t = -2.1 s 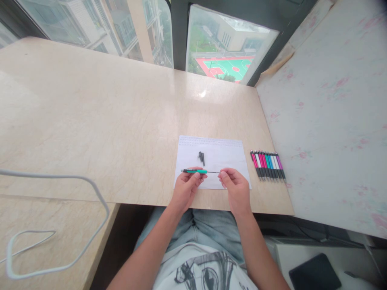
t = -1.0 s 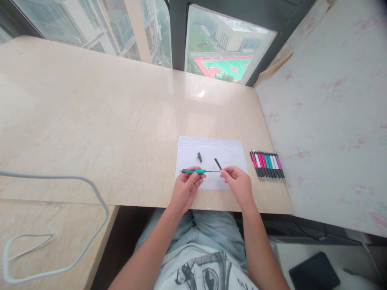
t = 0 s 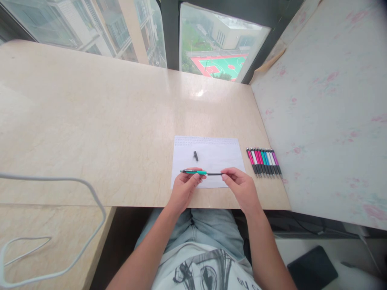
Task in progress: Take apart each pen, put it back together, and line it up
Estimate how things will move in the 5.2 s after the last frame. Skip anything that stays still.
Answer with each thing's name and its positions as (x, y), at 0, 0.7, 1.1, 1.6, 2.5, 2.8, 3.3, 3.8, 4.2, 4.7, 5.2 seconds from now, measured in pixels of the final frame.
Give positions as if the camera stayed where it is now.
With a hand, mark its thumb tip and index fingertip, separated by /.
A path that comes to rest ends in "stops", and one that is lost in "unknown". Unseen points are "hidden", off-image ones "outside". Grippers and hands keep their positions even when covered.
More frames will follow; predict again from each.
thin black inner tube: (215, 174) (212, 174) (211, 173) (212, 174) (211, 175) (211, 176) (207, 171) (208, 173) (209, 173) (208, 172) (209, 176)
black pen grip sleeve: (196, 155) (196, 155) (196, 155) (196, 155) (196, 155) (196, 155) (196, 155) (196, 156) (225, 167) (226, 175) (218, 178)
right hand: (224, 176)/(222, 174) (220, 172)/(220, 176) (221, 174)/(218, 177) (219, 172)/(217, 177) (217, 173)/(215, 183) (216, 174)/(217, 188) (228, 164)/(218, 179) (200, 161)/(200, 160) (228, 172)/(229, 169) (232, 180)/(233, 177) (216, 181)/(215, 176)

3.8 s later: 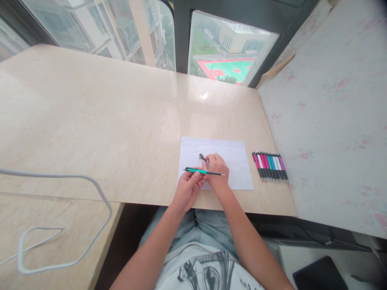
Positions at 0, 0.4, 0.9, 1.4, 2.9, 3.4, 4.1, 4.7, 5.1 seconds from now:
green pen barrel: (195, 171) (197, 171) (196, 171) (199, 172) (199, 171) (201, 173) (203, 174) stops
black pen grip sleeve: (203, 157) (232, 168) (232, 176) (224, 179) (218, 174) (220, 176) (223, 178) stops
silver pen tip cone: (200, 158) (200, 158) (200, 158) (200, 158) (226, 175) (228, 177) (231, 180) (230, 182) (230, 184)
left hand: (200, 173)/(201, 170) (201, 173)/(201, 170) (201, 173)/(201, 170) (204, 176)/(204, 172) (204, 174)/(204, 171) (206, 175)/(206, 172) (208, 177)/(208, 174) stops
right hand: (206, 162)/(206, 161) (234, 173)/(235, 171) (238, 181)/(238, 179) (222, 182)/(221, 177) (227, 178)/(225, 176) (230, 174)/(225, 183) (232, 177)/(228, 189) (231, 180)/(225, 184) (230, 181)/(227, 192)

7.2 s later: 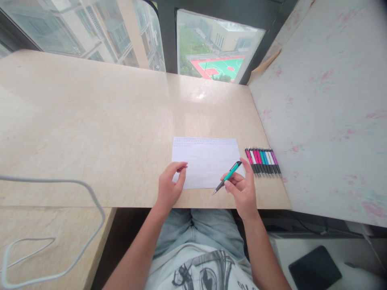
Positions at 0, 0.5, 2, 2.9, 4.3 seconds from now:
green pen barrel: (232, 171) (236, 168) (234, 169) (240, 173) (210, 147)
black pen grip sleeve: (220, 185) (224, 180) (222, 182) (221, 170) (198, 148)
silver pen tip cone: (215, 193) (218, 187) (216, 188) (212, 170) (194, 147)
left hand: (185, 171)/(187, 165) (179, 169)/(180, 160) stops
right hand: (227, 181)/(241, 160) (230, 176)/(245, 158) (229, 177)/(243, 159) (218, 163)/(224, 170) (197, 141)/(201, 150)

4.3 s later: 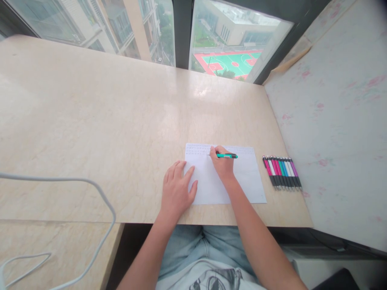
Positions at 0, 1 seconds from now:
green pen barrel: (227, 155) (244, 157)
black pen grip sleeve: (213, 155) (225, 152)
silver pen tip cone: (209, 155) (218, 150)
right hand: (213, 148)/(217, 158) (226, 145)/(222, 153)

